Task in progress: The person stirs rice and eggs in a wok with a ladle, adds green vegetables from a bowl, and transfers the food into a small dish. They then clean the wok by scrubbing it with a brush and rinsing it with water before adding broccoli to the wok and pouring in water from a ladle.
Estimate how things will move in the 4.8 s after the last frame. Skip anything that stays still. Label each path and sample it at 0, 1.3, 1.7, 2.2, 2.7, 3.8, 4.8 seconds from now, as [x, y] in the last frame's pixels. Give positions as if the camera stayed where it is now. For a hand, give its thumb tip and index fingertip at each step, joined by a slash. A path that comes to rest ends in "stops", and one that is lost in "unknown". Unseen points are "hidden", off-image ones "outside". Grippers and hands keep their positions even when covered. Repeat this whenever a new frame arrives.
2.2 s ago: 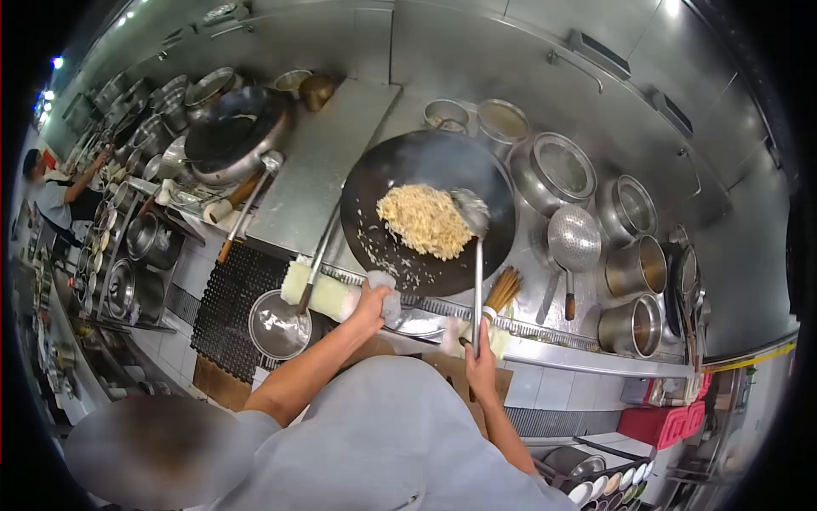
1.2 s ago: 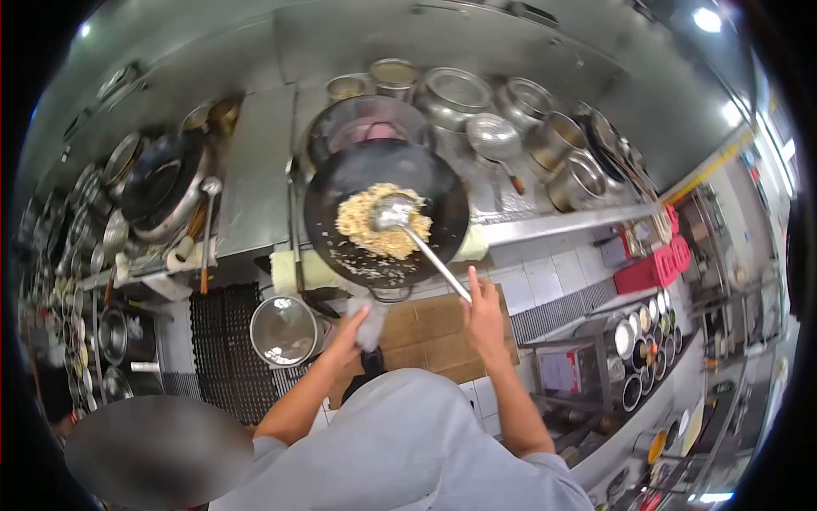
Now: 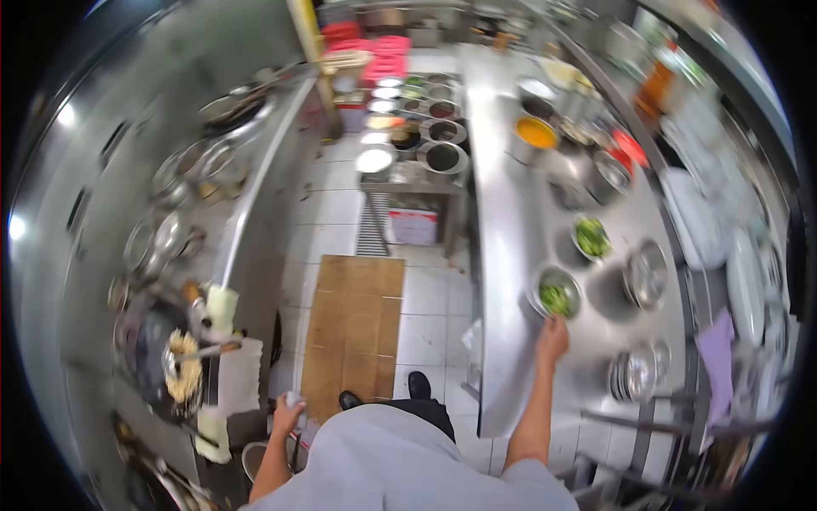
black wok: [168, 362] [168, 362] [168, 362] [168, 362] [168, 362] [136, 354] [136, 342]
long steel ladle with wooden handle: [202, 353] [202, 353] [202, 353] [202, 353] hidden [157, 322] [157, 310]
grey cloth: [295, 406] [327, 477] [282, 423] [314, 377] [297, 422] [166, 374] [166, 367]
small steel bowl: [555, 294] [167, 341] [387, 257] [646, 364] hidden hidden hidden
left hand: [303, 406]/[286, 397] [324, 471]/[322, 472] [290, 423]/[287, 414] [321, 384]/[319, 375] [281, 400]/[293, 400] [160, 372]/[161, 369] [162, 364]/[163, 363]
right hand: [549, 317]/[554, 314] [187, 355]/[187, 351] [389, 294]/[394, 290] [664, 344]/[667, 347] [445, 280]/[445, 269] [162, 343]/[161, 338] [152, 292]/[140, 295]

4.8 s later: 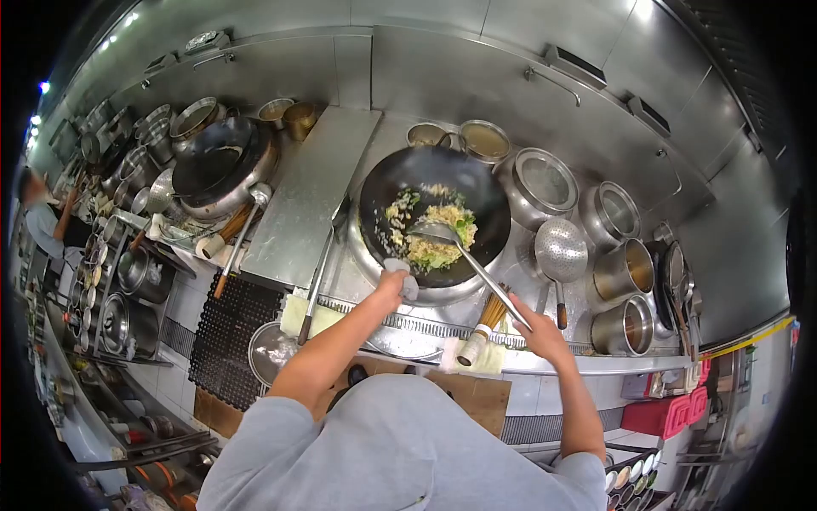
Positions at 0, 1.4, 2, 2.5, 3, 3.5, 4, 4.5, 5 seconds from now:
black wok: [434, 215] [422, 216] [430, 215] [436, 211] [429, 218] [409, 232] [419, 223] [416, 223] [428, 211]
long steel ladle with wooden handle: [483, 273] [459, 196] [437, 171] [490, 198] [463, 202] [491, 227] [491, 244] [478, 213] [469, 185]
grey cloth: [402, 277] [395, 281] [395, 287] [393, 279] [399, 283] [379, 305] [389, 289] [382, 298] [389, 277]
left hand: [407, 271]/[407, 268] [399, 267]/[402, 269] [398, 277]/[396, 277] [398, 266]/[398, 267] [401, 274]/[402, 269] [381, 296]/[379, 290] [388, 293]/[385, 286] [384, 297]/[380, 286] [393, 270]/[390, 264]
right hand: [518, 326]/[514, 296] [459, 152]/[465, 167] [439, 127]/[444, 134] [505, 163]/[512, 176] [474, 172]/[480, 187] [501, 190]/[505, 209] [492, 210]/[499, 224] [492, 184]/[499, 197] [465, 146]/[473, 158]

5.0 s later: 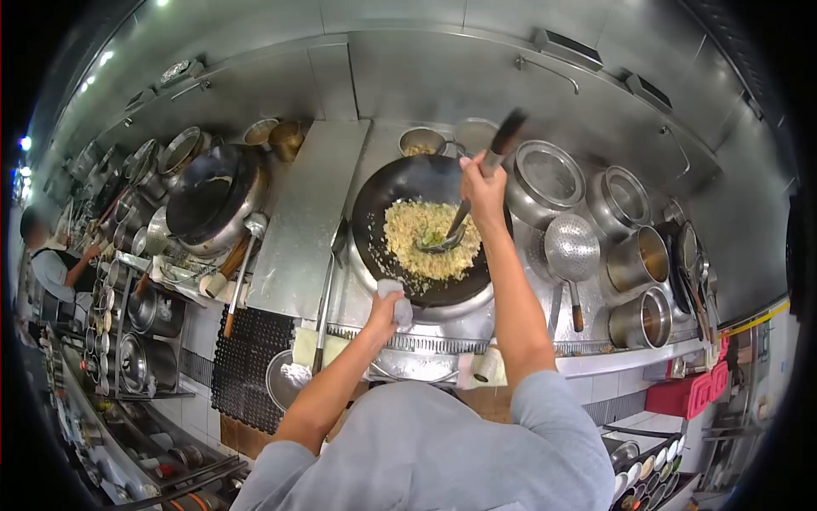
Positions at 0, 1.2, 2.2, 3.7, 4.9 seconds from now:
black wok: [429, 230] [433, 229] [404, 288] [430, 231] [430, 231]
long steel ladle with wooden handle: [470, 198] [507, 237] [495, 261] [466, 271] [489, 261]
grey cloth: [396, 301] [400, 302] [375, 371] [340, 353] [368, 340]
left hand: [399, 295]/[395, 287] [405, 289]/[406, 288] [383, 355]/[380, 344] [329, 343]/[343, 336] [351, 325]/[371, 323]
right hand: [460, 162]/[470, 175] [506, 208]/[510, 222] [514, 229]/[522, 246] [479, 311]/[481, 278] [511, 302]/[500, 270]

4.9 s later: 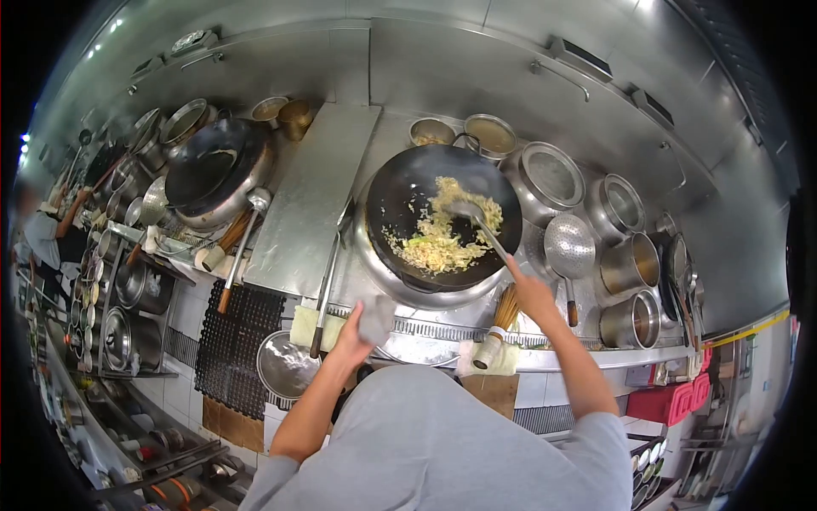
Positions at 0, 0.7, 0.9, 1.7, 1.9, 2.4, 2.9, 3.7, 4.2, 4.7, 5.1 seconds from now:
black wok: [443, 217] [442, 226] [431, 243] [439, 215] [443, 215] [443, 215] [443, 216] [434, 242] [431, 232] [432, 235] [425, 255]
long steel ladle with wooden handle: [498, 249] [495, 263] [486, 264] [491, 245] [465, 263] [474, 270] [489, 275] [496, 258] [475, 272] [498, 299] [436, 307]
grey cloth: [375, 319] [409, 303] [396, 329] [403, 280] [377, 305] [334, 341] [409, 278] [396, 327] [397, 295] [390, 318] [370, 334]
left hand: [359, 303]/[379, 303] [412, 306]/[406, 293] [401, 314]/[400, 305] [402, 272]/[399, 264] [374, 287]/[375, 284] [319, 329]/[335, 322] [413, 271]/[415, 271] [400, 318]/[401, 308] [398, 296]/[401, 288] [389, 315]/[380, 300] [375, 333]/[372, 317]
right hand: [516, 290]/[508, 258] [514, 305]/[513, 274] [507, 309]/[507, 278] [504, 276]/[496, 255] [466, 283]/[469, 265] [478, 296]/[484, 270] [517, 313]/[511, 282] [517, 310]/[513, 277] [507, 315]/[501, 285] [483, 329]/[493, 314] [453, 334]/[445, 325]

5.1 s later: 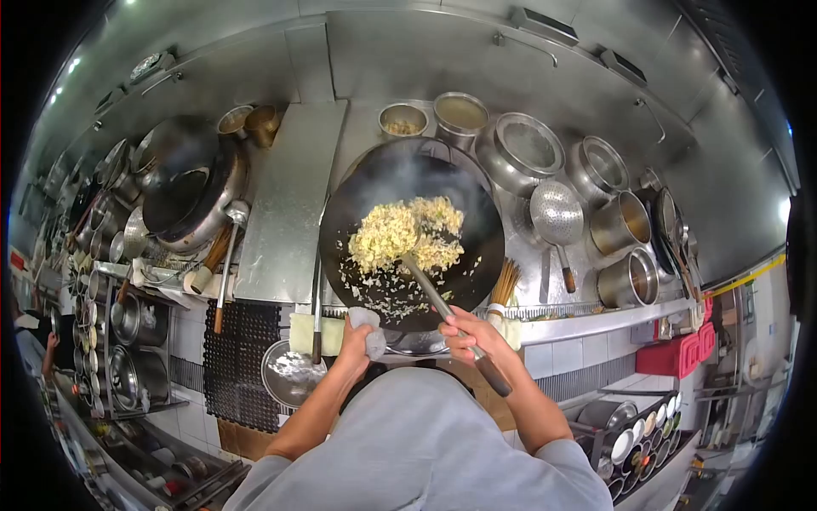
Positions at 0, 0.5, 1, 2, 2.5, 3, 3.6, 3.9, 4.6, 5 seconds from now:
black wok: [412, 243] [423, 252] [551, 437] outside outside outside outside outside outside outside
long steel ladle with wooden handle: [431, 294] [450, 344] outside outside outside outside outside hidden outside outside
grey cloth: [369, 331] [382, 330] [440, 440] outside outside outside outside outside outside outside
left hand: [374, 329]/[368, 313] [388, 326]/[388, 312] [452, 433]/[452, 436] outside outside outside outside outside outside outside
right hand: [452, 319]/[442, 310] [448, 389]/[448, 368] outside outside outside outside outside outside outside outside

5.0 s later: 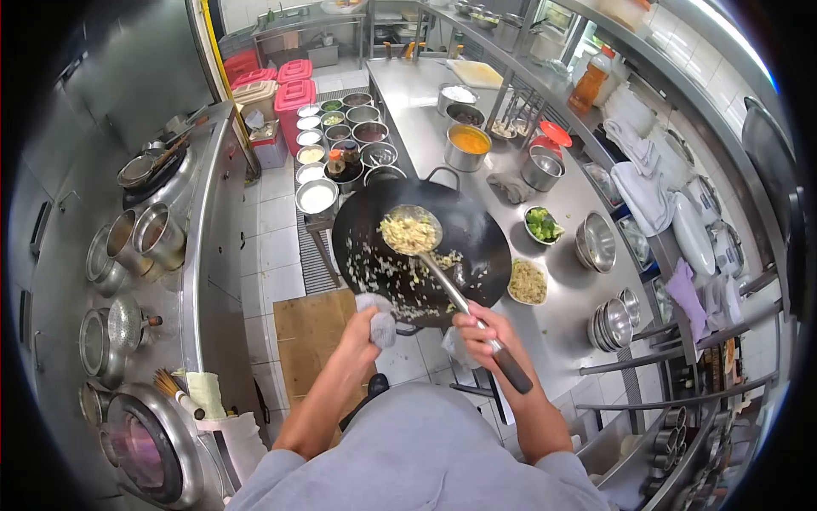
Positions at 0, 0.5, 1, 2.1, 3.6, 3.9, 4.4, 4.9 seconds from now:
black wok: [421, 252] [421, 239] [432, 252] [412, 269] [253, 387] [185, 455] [140, 457] [139, 454]
long steel ladle with wooden handle: [452, 291] [516, 274] [479, 297] [544, 337] [288, 355] [197, 408] [98, 432] [87, 399]
grey cloth: [378, 319] [390, 309] [383, 319] [373, 340] [283, 463] [236, 506] [180, 482] outside
left hand: [382, 303]/[385, 296] [389, 298]/[393, 292] [384, 306]/[387, 300] [372, 326]/[373, 321] [273, 456]/[272, 453] [225, 502]/[222, 500] [173, 480]/[173, 480] outside
right hand: [476, 301]/[472, 303] [529, 295]/[521, 282] [504, 320]/[495, 316] [532, 366]/[546, 347] [364, 416]/[346, 384] [261, 446]/[259, 442] [112, 432]/[114, 431] [102, 407]/[101, 401]

